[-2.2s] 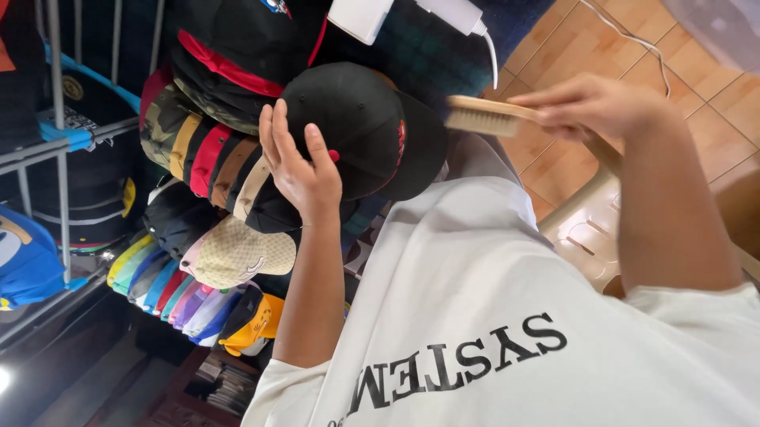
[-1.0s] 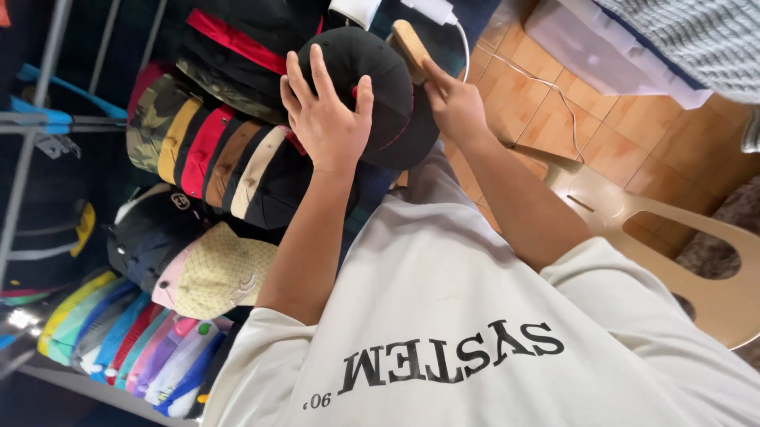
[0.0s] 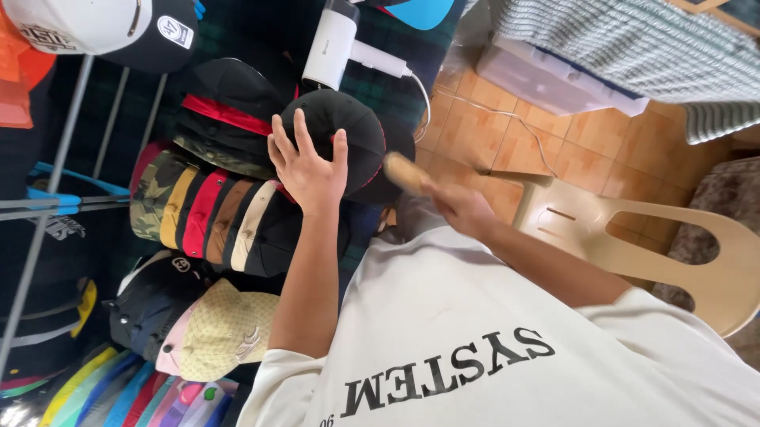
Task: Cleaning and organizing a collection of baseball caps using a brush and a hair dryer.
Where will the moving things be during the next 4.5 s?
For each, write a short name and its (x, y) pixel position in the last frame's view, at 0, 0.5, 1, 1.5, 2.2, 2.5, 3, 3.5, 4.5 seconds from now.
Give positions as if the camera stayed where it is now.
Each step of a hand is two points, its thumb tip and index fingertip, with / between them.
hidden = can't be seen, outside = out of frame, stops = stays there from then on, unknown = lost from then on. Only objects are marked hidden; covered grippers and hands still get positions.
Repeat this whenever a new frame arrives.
wooden brush: (414, 179) (380, 148) (302, 90) (304, 199) (259, 145) (257, 163) (261, 178) (270, 151) (381, 209)
left hand: (340, 131)/(297, 113) (328, 128)/(295, 111) (329, 135)/(293, 127) (317, 199)/(289, 209) (263, 165)/(248, 145) (270, 178)/(251, 158) (282, 193)/(260, 164) (290, 178)/(263, 163) (406, 207)/(379, 217)
right hand: (436, 200)/(424, 181) (409, 167)/(392, 146) (344, 119)/(322, 84) (318, 134)/(296, 135) (315, 132)/(287, 120) (304, 134)/(283, 122) (291, 134)/(281, 124) (299, 132)/(286, 127) (314, 128)/(321, 127)

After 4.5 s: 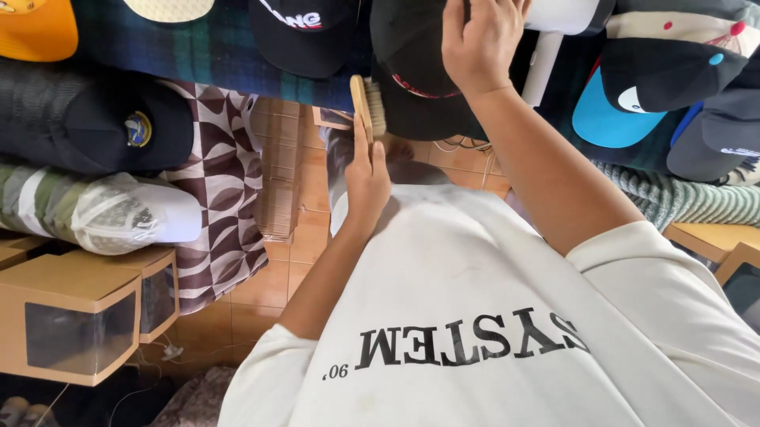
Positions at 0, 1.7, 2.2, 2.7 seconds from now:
wooden brush: (366, 116) (338, 67) (350, 55) (376, 4)
left hand: (376, 146)/(356, 115) (356, 99)/(331, 65) (356, 92)/(339, 52) (371, 54)/(372, 1)
right hand: outside/(461, 5) outside outside outside

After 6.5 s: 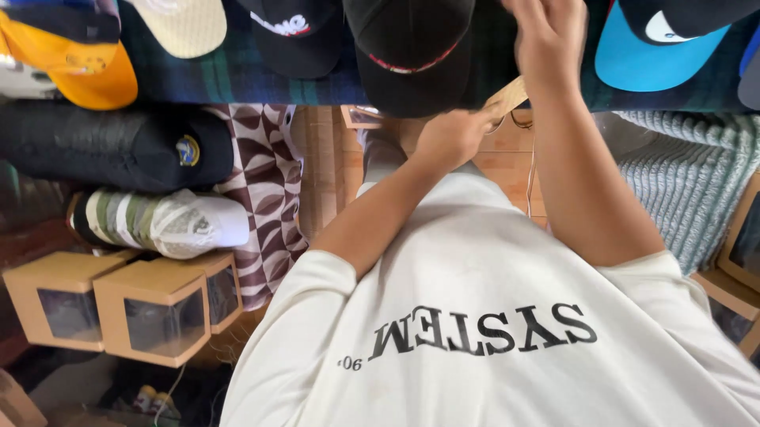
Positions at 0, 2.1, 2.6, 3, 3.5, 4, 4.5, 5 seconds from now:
wooden brush: (503, 102) outside (459, 19) (477, 57) (494, 95) (480, 55) (500, 22) (500, 33)
black cap with red button: (411, 42) (411, 42) (415, 66) (444, 38) (420, 15) (410, 23) outside outside
left hand: (484, 128)/(501, 107) (372, 87)/(356, 92) (384, 86)/(382, 98) (386, 86)/(383, 98) (384, 65)/(382, 81) (376, 71)/(379, 77) outside outside
right hand: (543, 12)/(531, 1) outside unknown

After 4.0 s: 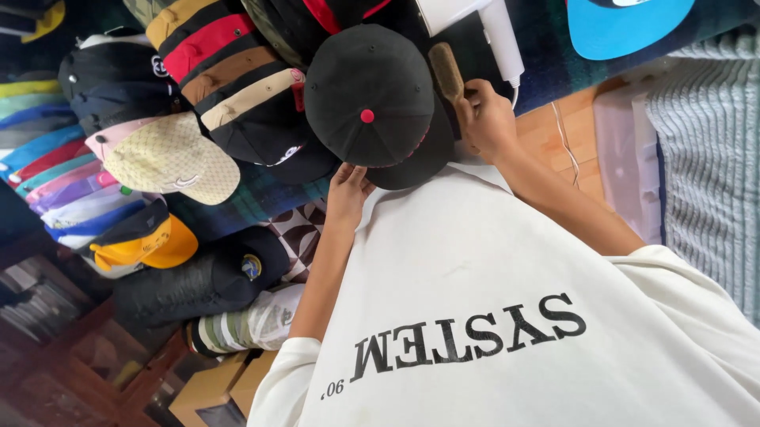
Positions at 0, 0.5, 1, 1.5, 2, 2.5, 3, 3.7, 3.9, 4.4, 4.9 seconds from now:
black cap with red button: (375, 106) (376, 105) (389, 109) (389, 113) (375, 111) (394, 101) (396, 105) (397, 111) (392, 113) (391, 114) (396, 134)
left hand: (364, 157)/(369, 157) (300, 134)/(288, 116) (348, 68)/(344, 40) (316, 64)/(335, 42) (311, 127)/(317, 103) (349, 144)/(357, 144) (354, 158)/(362, 155) (360, 155)/(360, 164) (356, 157)/(354, 170) (349, 153)/(365, 156) (337, 156)/(367, 141)
right hand: (460, 101)/(466, 90) (468, 81)/(457, 59) (393, 83)/(382, 46) (404, 78)/(391, 44) (433, 71)/(417, 48) (440, 126)/(444, 110) (445, 128)/(446, 120) (389, 167)/(445, 114) (389, 165)/(441, 114) (444, 124)/(442, 113) (440, 100)/(431, 105)

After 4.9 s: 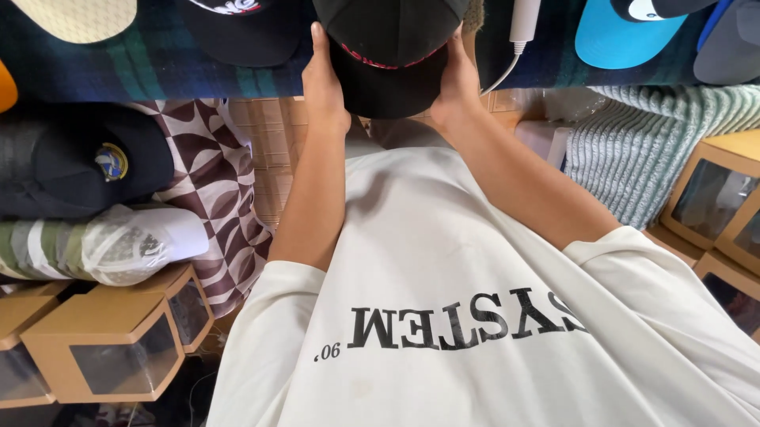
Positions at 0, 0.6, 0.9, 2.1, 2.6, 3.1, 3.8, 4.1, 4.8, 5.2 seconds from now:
left hand: (316, 24)/(348, 34) (321, 32)/(351, 28) (324, 32)/(352, 30) (338, 79)/(363, 78) (334, 78)/(365, 81) (342, 86)/(372, 86) (326, 36)/(350, 39) (326, 36)/(356, 35) (336, 75)/(366, 64) (338, 76)/(367, 61)
right hand: (455, 18)/(431, 28) (458, 22)/(423, 40) (463, 19)/(422, 30) (446, 49)/(429, 62) (451, 51)/(413, 75) (433, 80)/(404, 88) (463, 35)/(431, 40) (461, 35)/(426, 36) (458, 49)/(420, 56) (456, 52)/(419, 60)

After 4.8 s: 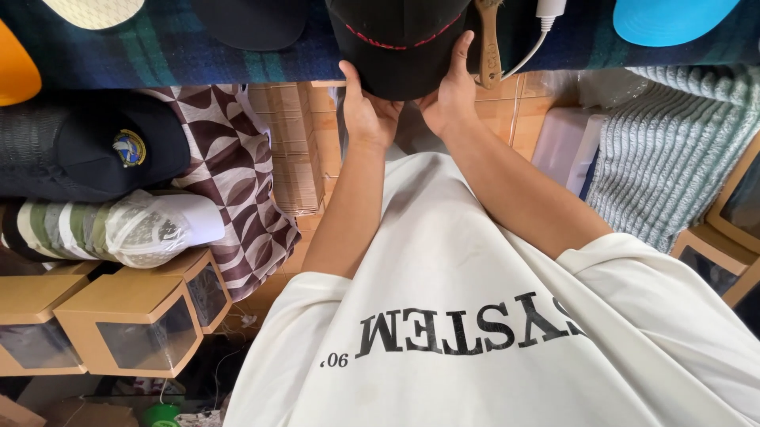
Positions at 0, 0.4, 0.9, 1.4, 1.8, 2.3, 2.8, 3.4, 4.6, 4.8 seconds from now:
black cap with red button: (398, 30) (397, 28) (396, 29) (396, 26) (396, 26) (396, 22) (394, 18) (395, 26) outside outside
left hand: (342, 61)/(375, 49) (344, 62)/(376, 46) (345, 60)/(380, 43) (319, 40)/(345, 32) (321, 8)/(355, 16) outside/(318, 39) outside/(343, 28) (328, 32)/(366, 33) outside outside
right hand: (470, 31)/(432, 39) (468, 34)/(432, 43) (467, 35)/(429, 40) (477, 13)/(447, 12) outside outside/(467, 22) outside/(446, 14) (472, 9)/(430, 20) outside outside

